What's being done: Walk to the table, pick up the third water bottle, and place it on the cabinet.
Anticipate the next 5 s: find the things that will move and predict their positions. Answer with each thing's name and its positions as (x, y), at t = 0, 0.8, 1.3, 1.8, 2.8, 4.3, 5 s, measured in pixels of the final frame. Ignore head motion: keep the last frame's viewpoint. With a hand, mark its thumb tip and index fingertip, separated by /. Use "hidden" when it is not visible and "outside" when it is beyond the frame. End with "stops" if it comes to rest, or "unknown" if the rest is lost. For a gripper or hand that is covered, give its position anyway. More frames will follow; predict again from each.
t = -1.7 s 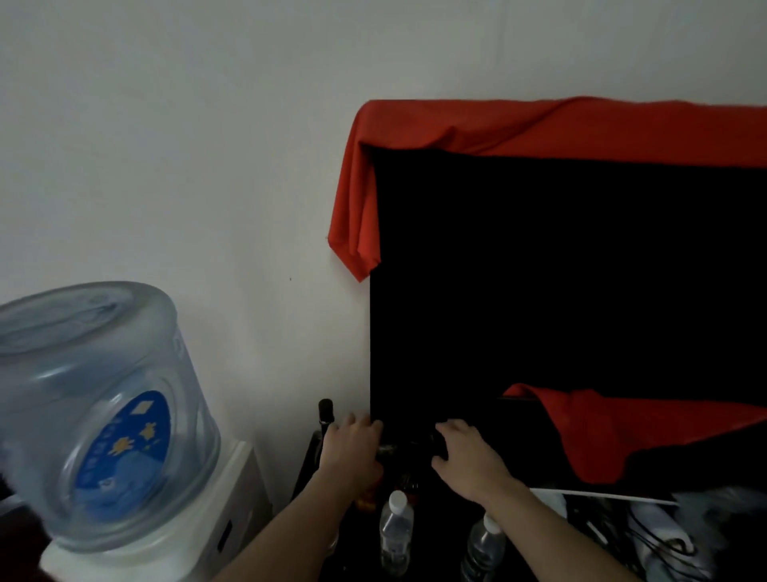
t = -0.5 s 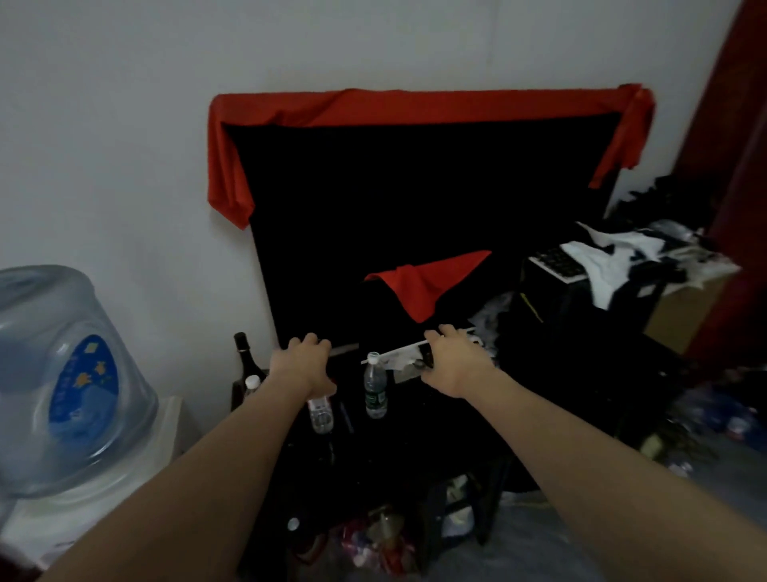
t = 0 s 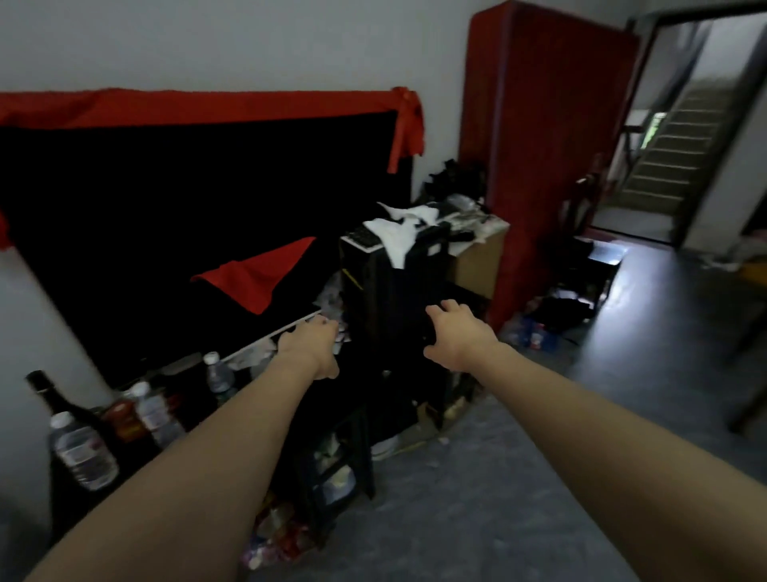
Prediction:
left hand: (330, 374)/(332, 332) outside outside outside outside outside outside
right hand: (425, 347)/(430, 306) outside outside outside outside outside outside

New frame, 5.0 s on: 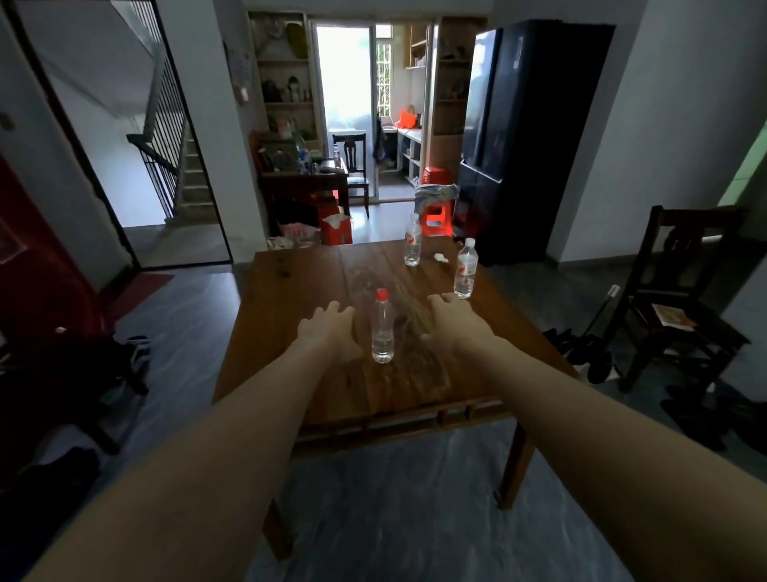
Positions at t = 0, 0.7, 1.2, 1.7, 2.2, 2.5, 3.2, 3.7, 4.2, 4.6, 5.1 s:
clear water bottle with red cap: (382, 328) (382, 328) (382, 328) (384, 325) (379, 288) (375, 283) (340, 269) (286, 281) (235, 384) outside hidden
left hand: (358, 355)/(351, 314) (362, 309)/(353, 283) (364, 326)/(353, 304) (390, 335)/(387, 307) (391, 294)/(381, 276) (386, 286)/(376, 271) (354, 270)/(343, 256) (303, 276)/(281, 268) (266, 358)/(222, 384) outside unknown
right hand: (419, 336)/(430, 301) (410, 274)/(412, 254) (400, 285)/(399, 266) (396, 305)/(397, 290) (392, 321)/(385, 326) (392, 317)/(381, 326) (362, 300)/(351, 313) (310, 308)/(302, 326) (257, 413)/(262, 425) outside outside

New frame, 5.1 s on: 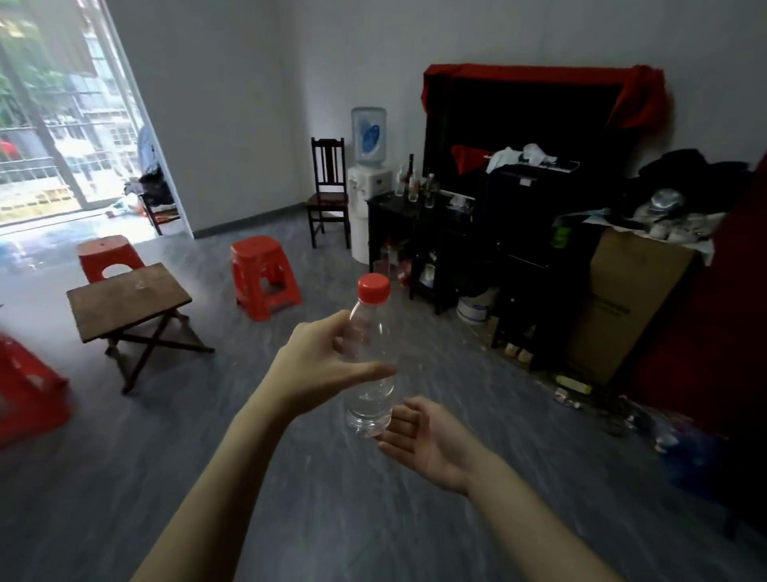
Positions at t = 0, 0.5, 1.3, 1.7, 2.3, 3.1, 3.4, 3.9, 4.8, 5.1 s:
clear water bottle with red cap: (370, 356) (385, 327) (309, 220) (312, 199) (342, 159) (334, 139) (340, 138) (360, 128) (379, 142) (383, 155)
left hand: (398, 372)/(384, 331) (409, 337)/(387, 309) (324, 229)/(318, 221) (325, 205)/(319, 202) (351, 167)/(345, 163) (341, 145)/(339, 146) (346, 145)/(345, 146) (365, 136)/(364, 135) (382, 152)/(383, 150) (385, 165)/(388, 164)
right hand: (399, 405)/(392, 419) (410, 373)/(401, 386) (332, 269)/(324, 275) (334, 244)/(326, 252) (357, 197)/(350, 203) (346, 171)/(340, 178) (351, 169)/(346, 176) (369, 157)/(363, 162) (388, 170)/(381, 174) (393, 181)/(387, 187)

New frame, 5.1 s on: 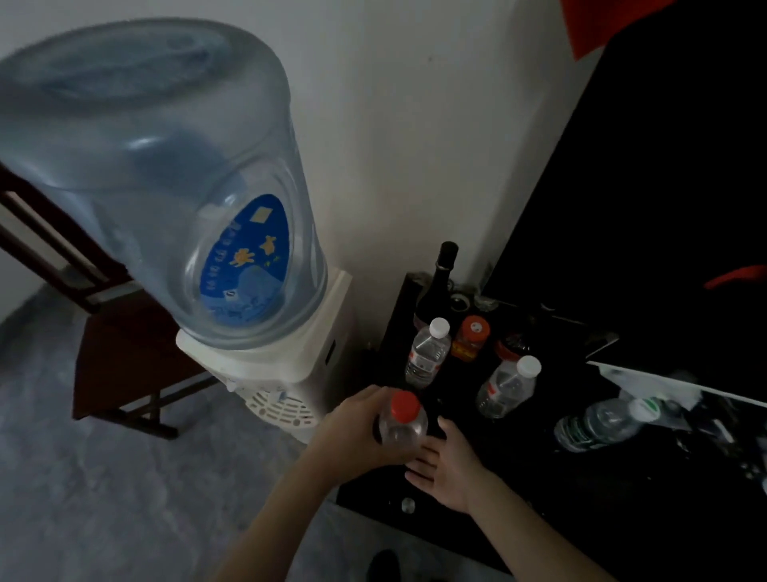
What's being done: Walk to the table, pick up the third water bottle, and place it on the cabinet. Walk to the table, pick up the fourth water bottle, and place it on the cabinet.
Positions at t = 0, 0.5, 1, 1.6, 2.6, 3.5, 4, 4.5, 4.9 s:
clear water bottle with red cap: (401, 427) (409, 414) (413, 424) (417, 438) (417, 438) hidden hidden hidden hidden
left hand: (421, 452)/(411, 401) (423, 435)/(413, 396) (407, 460)/(400, 387) (465, 311)/(458, 251) (669, 260)/(673, 175) unknown
right hand: (435, 420)/(410, 442) (431, 422)/(416, 440) (440, 413)/(427, 424) (537, 298)/(535, 299) outside unknown

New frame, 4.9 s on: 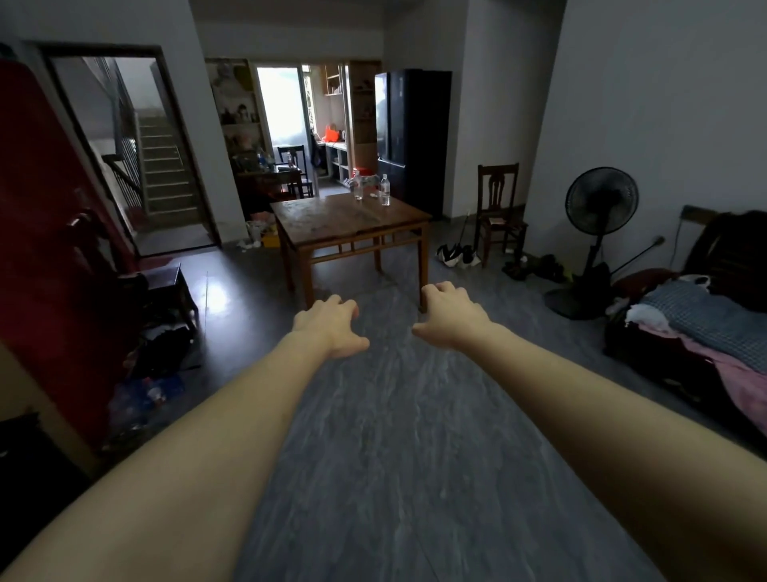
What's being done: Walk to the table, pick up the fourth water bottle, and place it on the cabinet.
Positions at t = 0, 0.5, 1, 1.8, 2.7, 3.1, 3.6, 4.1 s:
left hand: (367, 340)/(356, 311) (349, 295)/(343, 277) (362, 257)/(356, 244) (392, 206)/(386, 201) (386, 187)/(382, 185) (393, 180)/(389, 178) (390, 180)/(386, 179) (382, 174)/(379, 175)
right hand: (411, 325)/(424, 296) (400, 283)/(413, 260) (389, 243)/(401, 232) (413, 201)/(420, 195) (397, 182)/(402, 176) (404, 175)/(407, 170) (400, 175)/(403, 170) (393, 176)/(395, 174)

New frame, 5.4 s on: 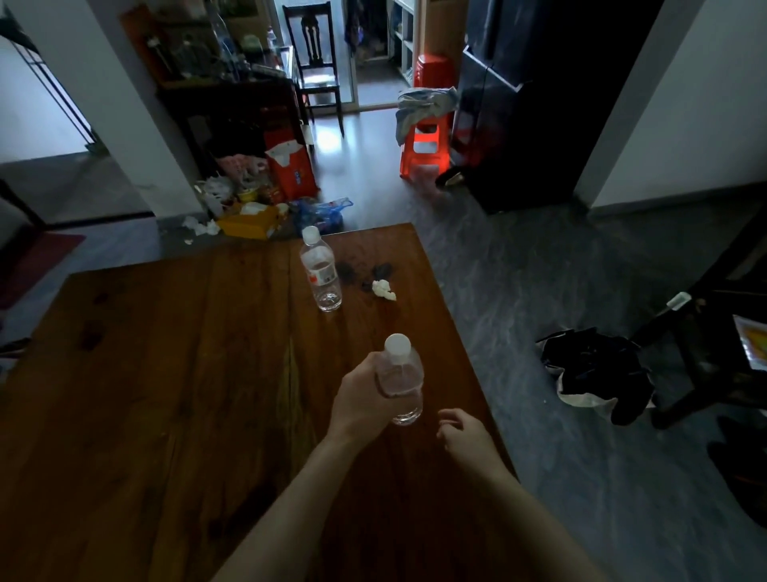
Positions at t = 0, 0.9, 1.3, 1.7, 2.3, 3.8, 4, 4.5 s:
clear water bottle with white cap and red-white label: (400, 380) (376, 427) (240, 494) outside hidden hidden hidden hidden
left hand: (420, 397)/(400, 368) (405, 449)/(372, 378) (280, 514)/(236, 440) outside unknown
right hand: (442, 426)/(436, 412) (411, 461)/(390, 459) (304, 515)/(288, 512) outside unknown

